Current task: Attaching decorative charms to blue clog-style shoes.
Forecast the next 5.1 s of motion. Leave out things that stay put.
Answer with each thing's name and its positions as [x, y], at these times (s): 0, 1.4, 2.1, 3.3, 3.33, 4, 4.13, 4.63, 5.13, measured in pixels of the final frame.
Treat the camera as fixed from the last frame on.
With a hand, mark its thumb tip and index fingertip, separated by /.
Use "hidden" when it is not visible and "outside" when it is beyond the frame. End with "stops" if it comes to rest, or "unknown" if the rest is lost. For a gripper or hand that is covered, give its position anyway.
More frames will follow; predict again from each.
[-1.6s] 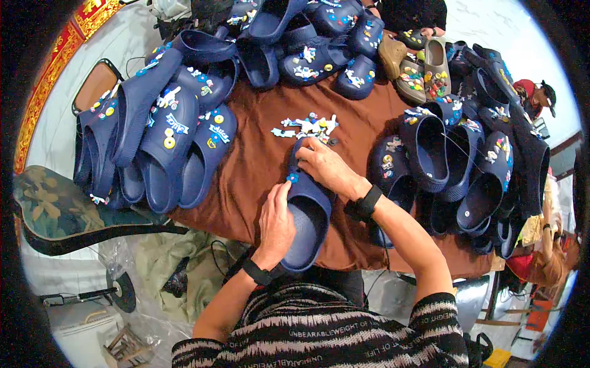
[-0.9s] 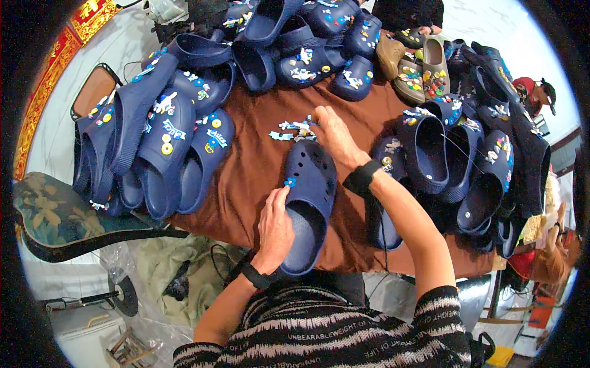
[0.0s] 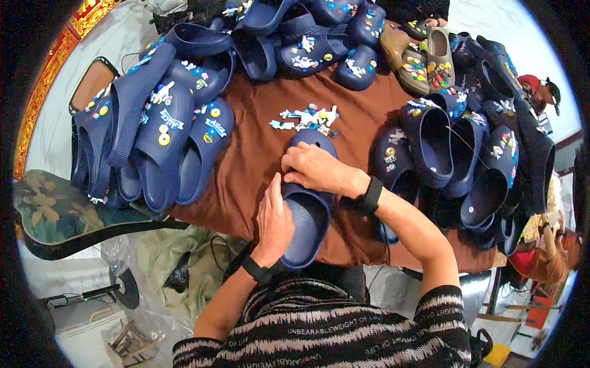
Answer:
navy blue clog: [307, 201] [296, 197] stops
left hand: [282, 204]/[274, 174] [270, 206]/[272, 179] stops
right hand: [288, 182]/[288, 173] [307, 119]/[307, 110] [310, 145]/[314, 144] [310, 143]/[311, 136] [311, 142]/[313, 137] [305, 147]/[312, 130] [304, 148]/[311, 130] [311, 147]/[317, 153] [310, 144]/[314, 152]

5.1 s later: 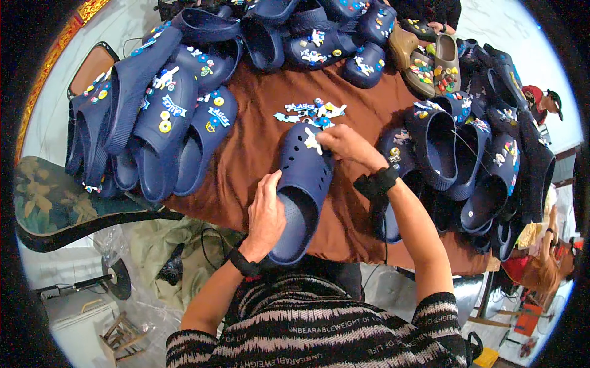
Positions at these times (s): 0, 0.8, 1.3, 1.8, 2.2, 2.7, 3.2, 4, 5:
blue flower charm: hidden hidden [322, 140] [329, 148] [328, 151] [326, 151] hidden hidden [324, 153]
right hand: [318, 139]/[321, 147] [328, 123]/[334, 119] [319, 145]/[326, 143] [330, 147]/[332, 152] [323, 151]/[335, 156] [322, 155]/[335, 155] [322, 157]/[322, 152] [313, 146]/[313, 143] [333, 112]/[339, 105]

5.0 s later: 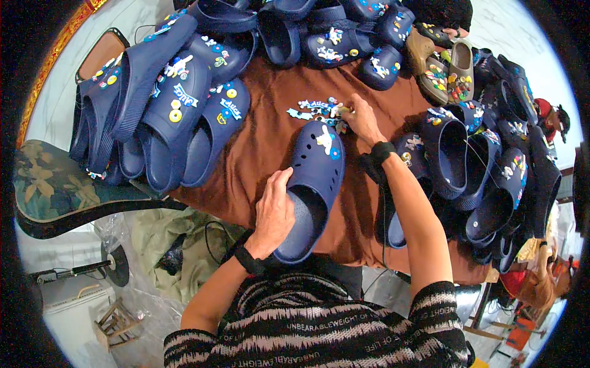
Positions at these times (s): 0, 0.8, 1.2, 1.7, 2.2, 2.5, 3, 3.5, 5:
round yellow charm: [343, 111] [337, 170] [335, 171] [332, 169] [339, 169] [333, 172] [344, 176] [336, 170] [337, 168]
right hand: [343, 111]/[349, 105] [336, 170]/[340, 172] [334, 170]/[340, 170] [331, 167]/[345, 170] [339, 168]/[345, 171] [339, 173]/[335, 164] [344, 178]/[344, 176] [337, 171]/[341, 170] [323, 107]/[324, 102]

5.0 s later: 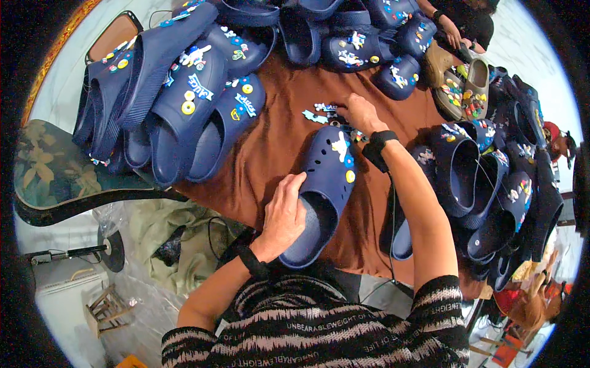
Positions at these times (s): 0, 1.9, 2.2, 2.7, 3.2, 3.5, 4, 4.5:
blue Alice banner charm: [326, 108] [345, 189] stops
small yellow crown charm: hidden [366, 139] [366, 139] [366, 136] [366, 142] [363, 170] [345, 196] [337, 196]
right hand: [338, 110]/[339, 105] [339, 187]/[349, 198] [342, 187]/[351, 204] [363, 141]/[369, 134] [370, 139]/[364, 143] [367, 163]/[361, 161] [343, 194]/[344, 195] [334, 193]/[343, 190]

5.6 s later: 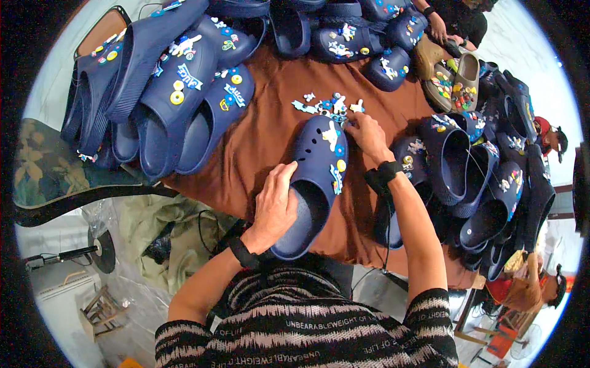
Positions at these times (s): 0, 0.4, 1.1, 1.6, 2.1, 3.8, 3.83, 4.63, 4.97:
blue flower charm: hidden hidden [318, 113] [304, 148] [306, 154] stops
small pink and white charm: hidden hidden hidden hidden hidden [340, 101] [343, 100] [312, 146] [303, 161]
right hand: [348, 126]/[350, 119] [331, 108]/[328, 101] [327, 117]/[325, 118] [319, 148]/[317, 142] [326, 163]/[312, 155] [341, 101]/[342, 100] [342, 100]/[342, 100] [312, 144]/[311, 146] [304, 156]/[302, 153]

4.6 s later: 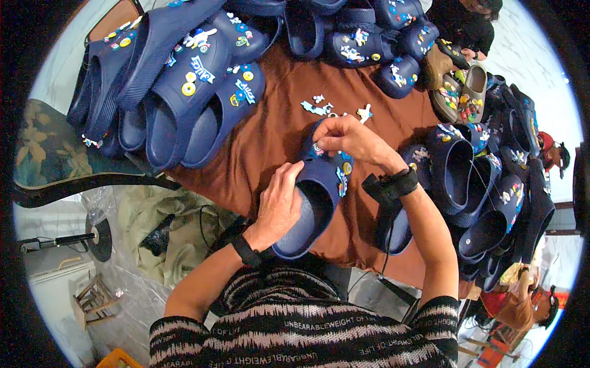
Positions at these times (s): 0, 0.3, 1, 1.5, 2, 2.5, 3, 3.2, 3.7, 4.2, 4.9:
small pink and white charm: [318, 147] [308, 161] [308, 167] [311, 166] [313, 165] [296, 166] stops
left hand: [294, 190]/[298, 163] [294, 189]/[298, 163] [295, 191]/[300, 166] [304, 185]/[309, 161] [300, 180]/[311, 161] [283, 185]/[296, 160] [284, 184]/[298, 154] [285, 184]/[298, 155] [281, 185]/[297, 152] [288, 186]/[298, 154] [288, 184]/[298, 154]
right hand: [318, 145]/[317, 147] [310, 157]/[308, 153] [313, 162]/[314, 160] [320, 158]/[316, 157] [340, 153]/[332, 149] [348, 174]/[344, 159] [348, 131]/[350, 117] [347, 131]/[353, 120] [346, 109]/[350, 105] [322, 102]/[319, 96] [339, 126]/[341, 116]

